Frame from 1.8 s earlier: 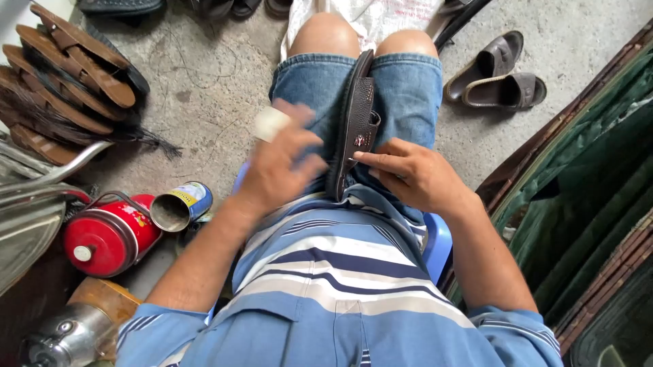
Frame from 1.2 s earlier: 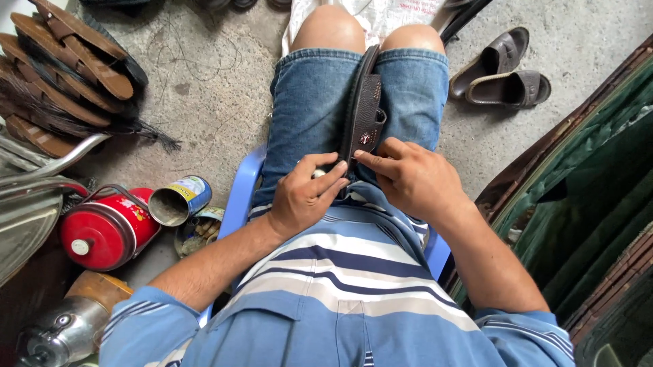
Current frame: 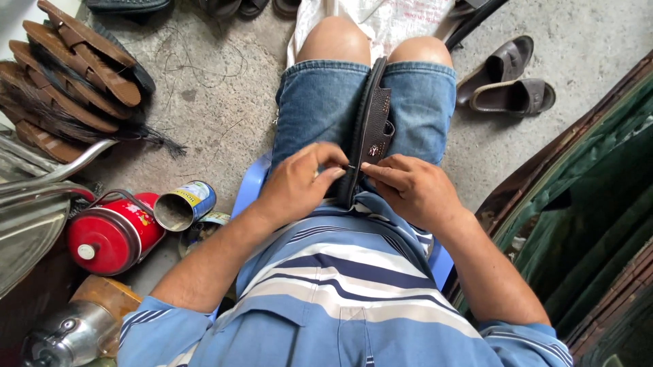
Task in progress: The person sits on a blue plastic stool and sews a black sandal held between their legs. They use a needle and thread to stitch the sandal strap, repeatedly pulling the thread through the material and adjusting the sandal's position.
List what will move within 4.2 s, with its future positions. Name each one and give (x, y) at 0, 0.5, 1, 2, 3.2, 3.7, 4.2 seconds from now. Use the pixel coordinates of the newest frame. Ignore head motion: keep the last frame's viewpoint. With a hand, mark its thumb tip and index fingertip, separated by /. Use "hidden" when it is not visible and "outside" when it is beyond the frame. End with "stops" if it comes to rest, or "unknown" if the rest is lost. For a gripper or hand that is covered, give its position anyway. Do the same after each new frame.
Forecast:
sewing awl needle: (356, 167) (381, 164) (380, 176) (379, 162) (364, 164) stops
white thread spool: hidden hidden hidden (299, 154) (324, 185) (326, 181) hidden
left hand: (340, 170)/(346, 156) (334, 180)/(363, 161) (364, 175)/(366, 169) (327, 192)/(340, 199) (351, 185)/(346, 165) (353, 185)/(357, 170) (344, 186)/(351, 176)
right hand: (376, 180)/(364, 168) (421, 190)/(392, 163) (374, 184)/(368, 168) (379, 160)/(376, 157) (389, 173)/(367, 161) (388, 177)/(367, 164) (379, 174)/(370, 169)

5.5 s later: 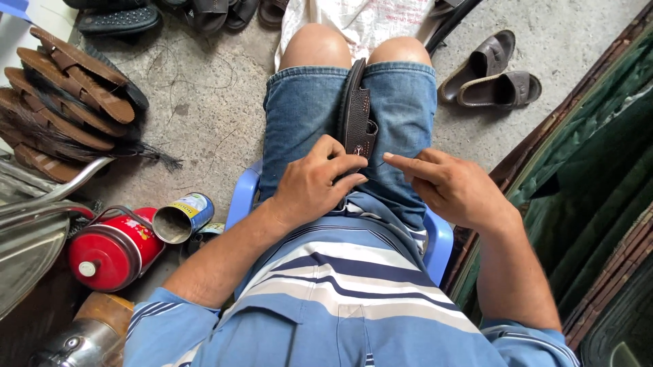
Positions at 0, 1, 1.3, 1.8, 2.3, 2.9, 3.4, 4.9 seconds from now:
sewing awl needle: (384, 161) (564, 122) (366, 172) (374, 155) (368, 151) (350, 158) (352, 159) (384, 154)
left hand: (361, 179)/(365, 163) (328, 183)/(333, 170) (310, 179)/(315, 171) (337, 180)/(333, 151) (231, 115)/(233, 121) (339, 180)/(339, 165) (345, 183)/(348, 168) (368, 173)/(372, 155)
right hand: (415, 178)/(385, 156) (567, 96)/(570, 88) (367, 172)/(364, 164) (359, 157)/(361, 151) (387, 167)/(370, 149) (378, 167)/(347, 156) (371, 165)/(354, 160) (418, 169)/(386, 149)

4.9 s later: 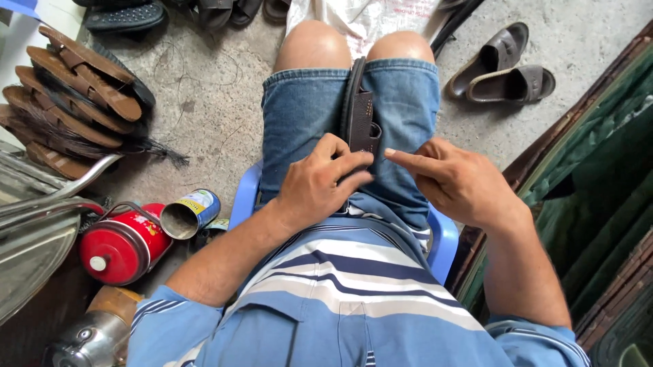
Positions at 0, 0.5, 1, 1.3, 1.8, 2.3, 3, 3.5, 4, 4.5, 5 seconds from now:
sewing awl needle: (386, 156) (370, 163) (376, 161) (379, 159) (384, 157) (376, 169) (352, 158) (353, 157) (346, 158) (346, 160) (394, 147)
left hand: (369, 175)/(373, 156) (349, 170)/(354, 161) (341, 189)/(345, 184) (324, 182)/(326, 157) (298, 190)/(308, 210) (309, 168)/(323, 158) (343, 181)/(341, 163) (345, 183)/(347, 164) (316, 177)/(322, 168) (325, 164)/(323, 148) (350, 178)/(358, 150)
right hand: (421, 171)/(387, 151) (369, 174)/(358, 151) (399, 178)/(388, 168) (515, 108)/(496, 97) (368, 155)/(366, 153) (369, 180)/(368, 161) (380, 163)/(352, 155) (377, 162)/(358, 160) (367, 164)/(358, 160) (369, 168)/(357, 161) (427, 167)/(402, 141)

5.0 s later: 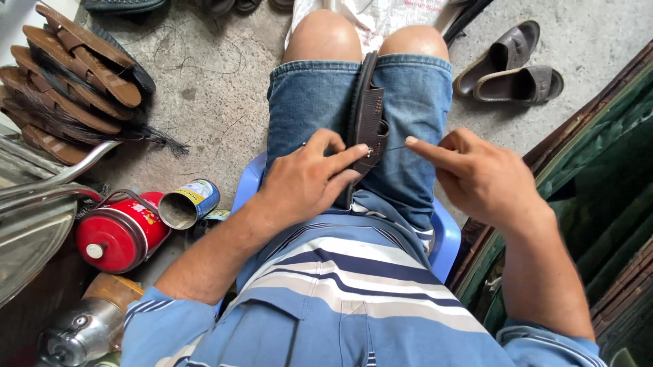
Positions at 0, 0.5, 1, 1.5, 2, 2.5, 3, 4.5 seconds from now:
sewing awl needle: (402, 146) (376, 166) (385, 159) (394, 153) (403, 143) (412, 151) (361, 151) (365, 149)
white thread spool: hidden hidden (321, 168) (286, 148) (299, 159) (311, 170) (323, 180) hidden
left hand: (356, 177)/(365, 147) (357, 168)/(360, 163) (346, 181)/(350, 177) (331, 176)/(334, 173) (353, 176)/(345, 137) (246, 103)/(252, 132) (352, 174)/(347, 154) (350, 168)/(363, 142)
right hand: (435, 168)/(410, 139) (369, 171)/(364, 168) (520, 92)/(496, 118) (390, 151)/(381, 143) (387, 137)/(382, 132) (406, 162)/(393, 128) (387, 157)/(361, 148) (383, 164)/(366, 149)

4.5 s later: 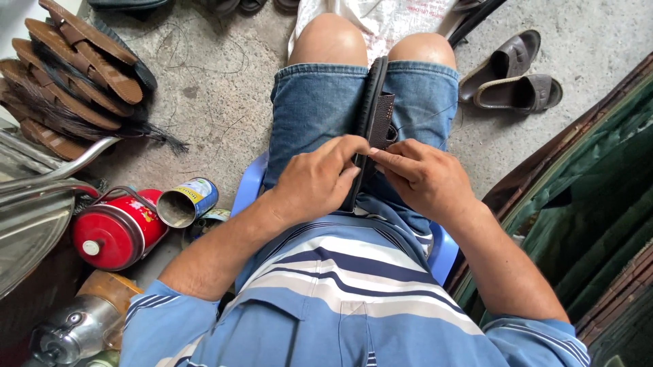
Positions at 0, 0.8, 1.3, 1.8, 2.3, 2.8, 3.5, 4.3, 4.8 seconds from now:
black sandal: (377, 124) (373, 126) (371, 126) (368, 129) (369, 128) (367, 136) (367, 133) stops
sewing awl needle: (369, 154) (399, 158) (388, 159) (376, 173) (373, 176) (387, 162) (408, 139) (372, 150) (369, 150)
left hand: (354, 172)/(368, 147) (373, 159)/(376, 153) (355, 163)/(358, 163) (353, 178)/(357, 172) (354, 179)/(357, 174) (333, 173)/(336, 144) (357, 185)/(346, 136) (356, 175)/(354, 148) (356, 172)/(358, 156)
right hand: (386, 170)/(370, 154) (387, 177)/(386, 129) (382, 162)/(381, 167) (379, 161)/(381, 158) (371, 171)/(374, 163) (576, 109)/(541, 112) (392, 131)/(386, 123) (395, 158)/(373, 148) (397, 156)/(370, 147)

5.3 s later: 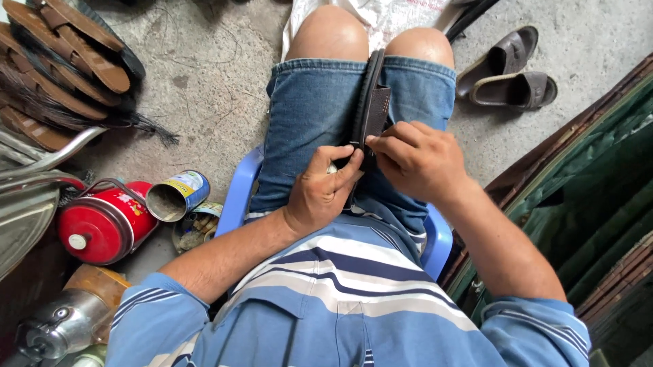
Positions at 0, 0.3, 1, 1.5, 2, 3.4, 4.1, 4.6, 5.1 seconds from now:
black sandal: (372, 117) (372, 126) (374, 127) (377, 128) (375, 127) (371, 127) stops
sewing awl needle: (363, 144) (363, 146) (363, 147) (398, 144) (409, 165) (372, 163) (393, 149) (411, 138) (411, 139)
white thread spool: (333, 168) hidden hidden hidden hidden hidden hidden (311, 142) hidden
left hand: (358, 172)/(363, 150) (316, 169)/(320, 164) (354, 161)/(352, 139) (373, 170)/(380, 129) (364, 157)/(374, 139) (356, 170)/(361, 164) (334, 162)/(342, 147) (336, 199)/(347, 204) (343, 156)/(353, 141)
right hand: (379, 149)/(373, 146) (391, 158)/(377, 150) (384, 161)/(371, 148) (438, 169)/(405, 144) (401, 179)/(400, 129) (374, 159)/(378, 153) (488, 100)/(491, 96) (394, 129)/(389, 126) (392, 131)/(387, 126)

